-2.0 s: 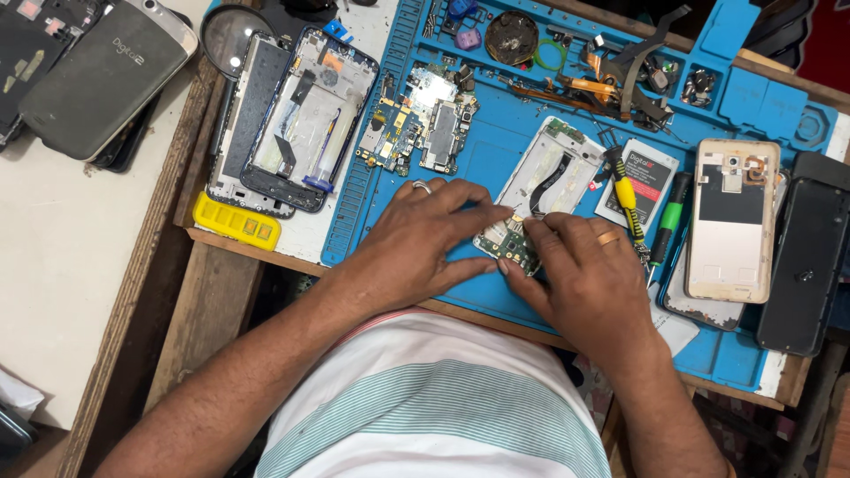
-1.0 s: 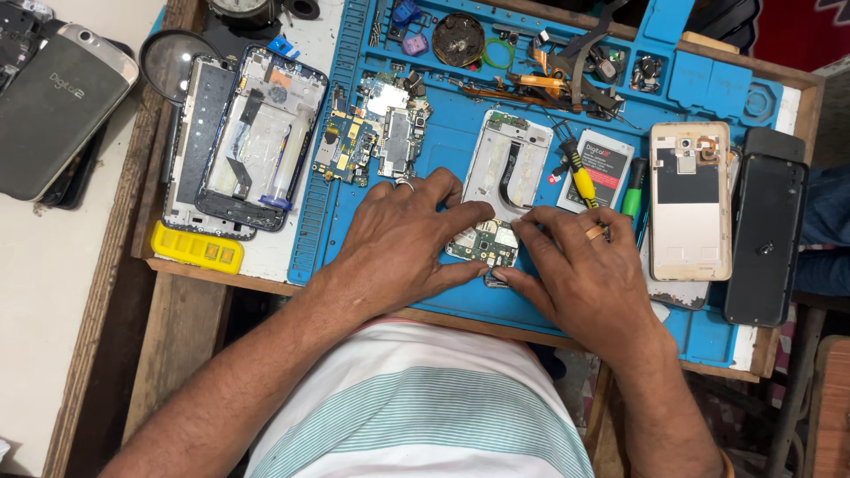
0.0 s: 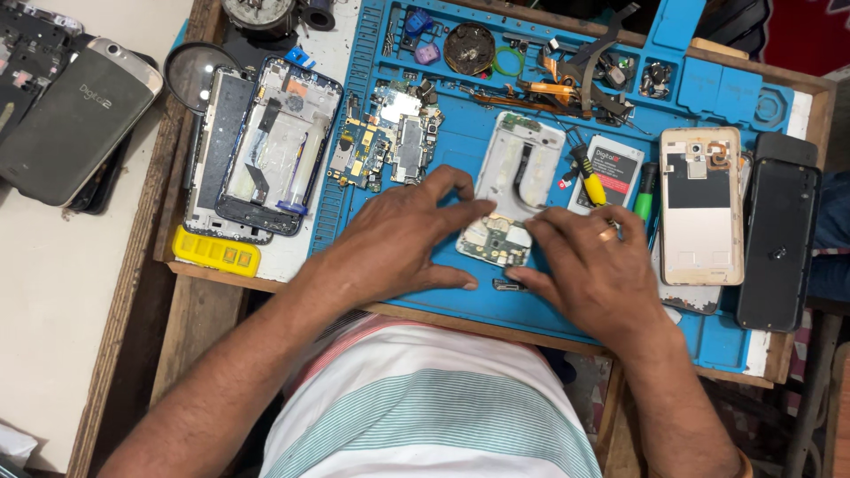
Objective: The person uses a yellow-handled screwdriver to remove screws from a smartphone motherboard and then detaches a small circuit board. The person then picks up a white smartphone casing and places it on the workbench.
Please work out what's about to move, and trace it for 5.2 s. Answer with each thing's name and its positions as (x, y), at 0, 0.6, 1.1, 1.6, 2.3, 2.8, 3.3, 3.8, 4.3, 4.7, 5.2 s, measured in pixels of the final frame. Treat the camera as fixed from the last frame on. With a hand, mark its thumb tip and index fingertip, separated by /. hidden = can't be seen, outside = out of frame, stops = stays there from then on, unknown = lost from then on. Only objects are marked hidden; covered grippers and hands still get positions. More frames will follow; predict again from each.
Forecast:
white smartphone frame with green motherboard: (511, 190) (525, 184) (531, 180) (527, 183) (524, 170) (523, 172) (515, 186) (511, 193) (500, 187) stops
left hand: (469, 288)/(490, 201) (477, 271)/(503, 199) (464, 274)/(494, 207) (464, 273)/(492, 208) (465, 266)/(486, 197) (467, 267)/(485, 187) (473, 281)/(492, 203) (475, 284)/(490, 216) (470, 283)/(477, 212) (457, 280)/(470, 214) (469, 283)/(471, 224)
right hand: (511, 276)/(536, 225) (517, 282)/(542, 228) (504, 284)/(541, 235) (502, 289)/(541, 237) (497, 274)/(536, 226) (503, 274)/(534, 225) (506, 283)/(533, 237) (500, 290)/(532, 237) (566, 249)/(601, 216) (614, 233)/(656, 214) (602, 227)/(627, 216)

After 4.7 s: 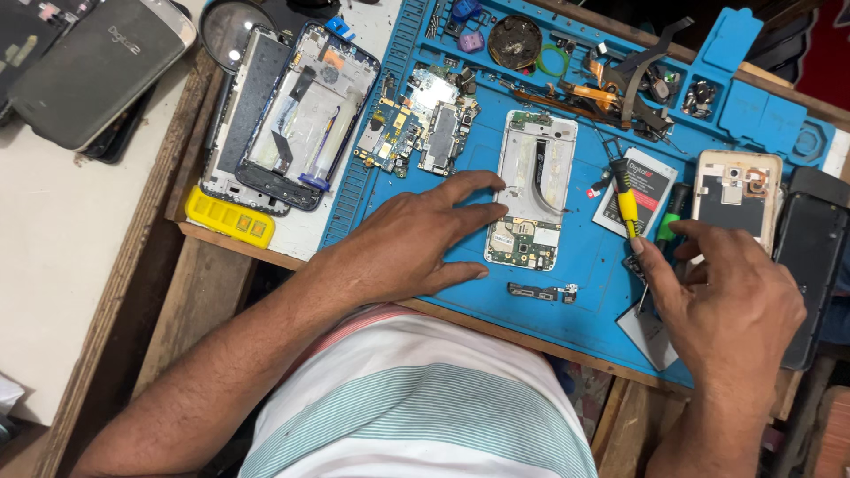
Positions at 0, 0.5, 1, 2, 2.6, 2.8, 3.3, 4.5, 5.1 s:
yellow-handled screwdriver: (627, 206) (633, 205) (647, 223) (600, 222) (609, 226) (586, 227) (575, 232) (554, 236) (547, 239)
left hand: (479, 278)/(500, 213) (491, 282)/(499, 223) (483, 287)/(499, 232) (490, 273)/(492, 260) (500, 275)/(480, 241) (474, 273)/(488, 224) (477, 269)/(494, 232) (484, 270)/(498, 231) (485, 268)/(498, 231)
right hand: (641, 250)/(686, 236) (629, 243)/(657, 235) (607, 238)/(665, 199) (568, 240)/(677, 186) (569, 246)/(682, 196) (554, 248)/(654, 193) (545, 251)/(642, 199) (533, 254)/(603, 210) (517, 254)/(587, 208)

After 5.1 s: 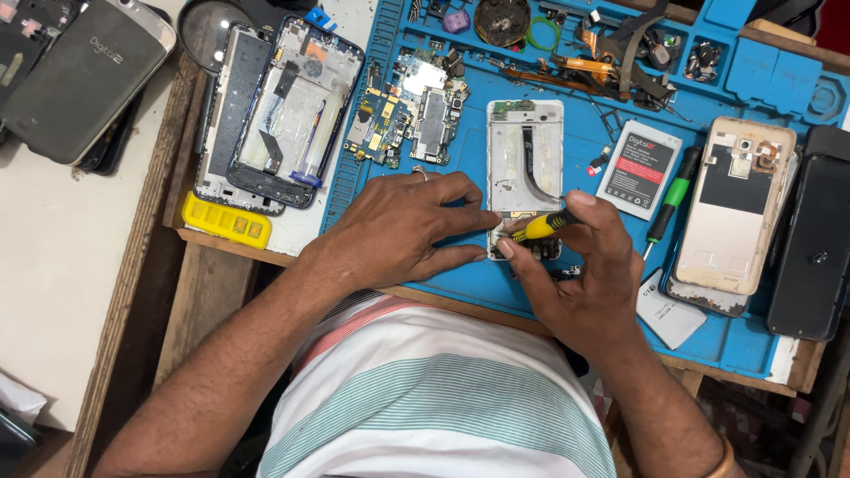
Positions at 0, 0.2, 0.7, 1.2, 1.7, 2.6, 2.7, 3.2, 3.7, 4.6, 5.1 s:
yellow-handled screwdriver: (539, 227) (540, 226) (546, 219) (544, 222) (539, 227) (554, 216) (542, 230) (543, 237) (584, 213) (561, 219) (529, 241)
right hand: (511, 244)/(576, 194) (513, 248)/(567, 198) (514, 239)/(587, 182) (511, 237)/(586, 192) (513, 249)/(567, 194) (521, 237)/(599, 181) (516, 250)/(573, 195) (517, 256)/(571, 205) (550, 230)/(643, 179) (534, 234)/(613, 180) (519, 248)/(580, 206)

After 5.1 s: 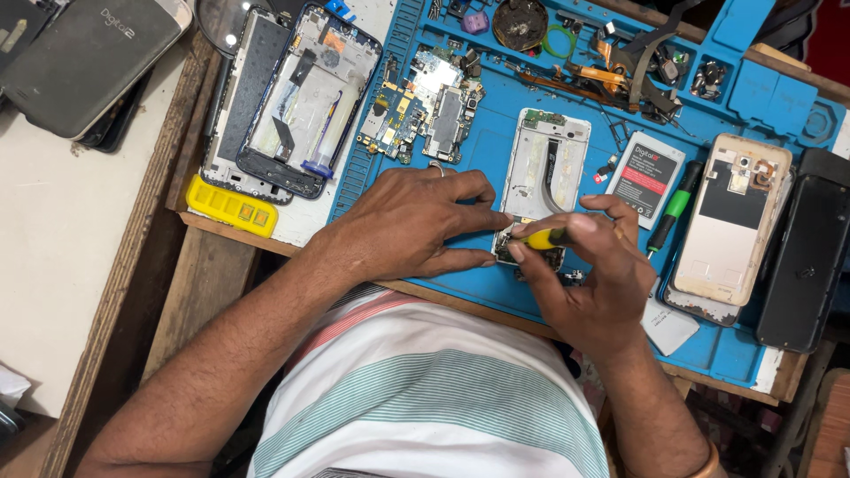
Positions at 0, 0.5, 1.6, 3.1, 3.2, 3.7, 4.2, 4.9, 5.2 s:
yellow-handled screwdriver: (542, 239) (565, 226) (565, 220) (554, 225) (562, 218) (558, 224) (556, 223) (558, 216) (560, 217)
right hand: (529, 246)/(598, 206) (534, 235)/(617, 189) (533, 237)/(618, 190) (520, 242)/(601, 189) (522, 238)/(616, 185) (518, 241)/(605, 191) (513, 242)/(600, 183) (529, 241)/(607, 178) (516, 244)/(609, 183)

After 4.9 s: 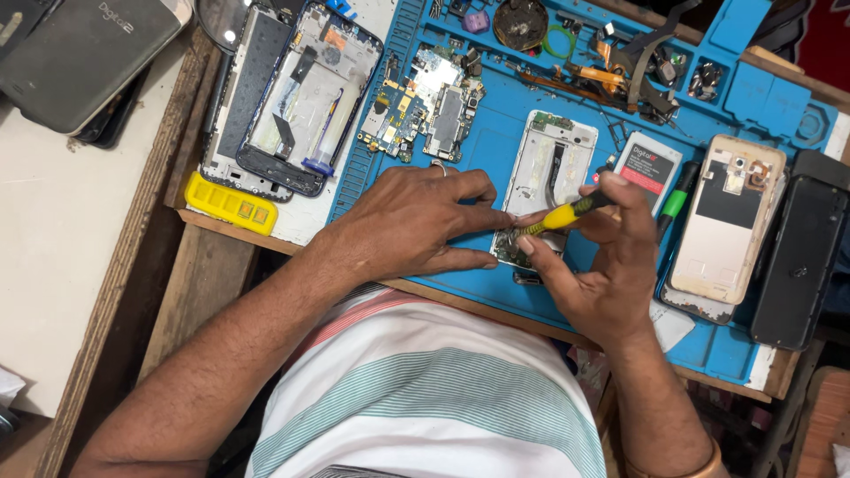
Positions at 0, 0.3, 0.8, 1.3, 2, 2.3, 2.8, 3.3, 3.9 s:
yellow-handled screwdriver: (559, 216) (561, 218) (561, 214) (597, 202) (574, 214) (567, 219) (550, 229) (561, 220) (549, 227)
right hand: (529, 242)/(609, 180) (517, 244)/(611, 185) (529, 240)/(606, 171) (556, 224)/(654, 171) (543, 236)/(632, 178) (538, 237)/(622, 180) (523, 240)/(593, 194) (522, 238)/(608, 188) (519, 244)/(583, 189)

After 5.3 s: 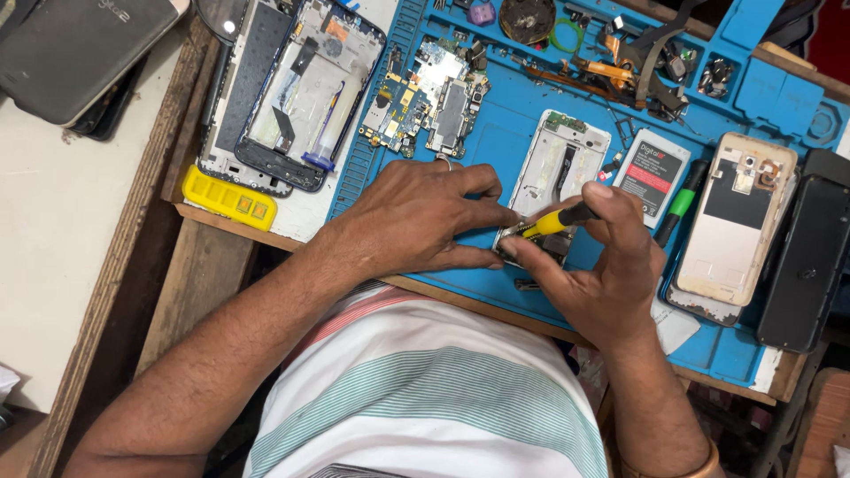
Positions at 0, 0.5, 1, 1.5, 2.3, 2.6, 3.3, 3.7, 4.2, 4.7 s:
yellow-handled screwdriver: (550, 223) (578, 204) (574, 209) (554, 225) (557, 226) (550, 231) (552, 235) (559, 222) (557, 220) (563, 224)
right hand: (515, 243)/(594, 189) (541, 229)/(640, 158) (541, 233)/(631, 171) (523, 243)/(596, 193) (517, 235)/(601, 196) (523, 244)/(587, 202) (528, 250)/(588, 215) (529, 233)/(608, 188) (506, 242)/(602, 175) (531, 245)/(601, 191)

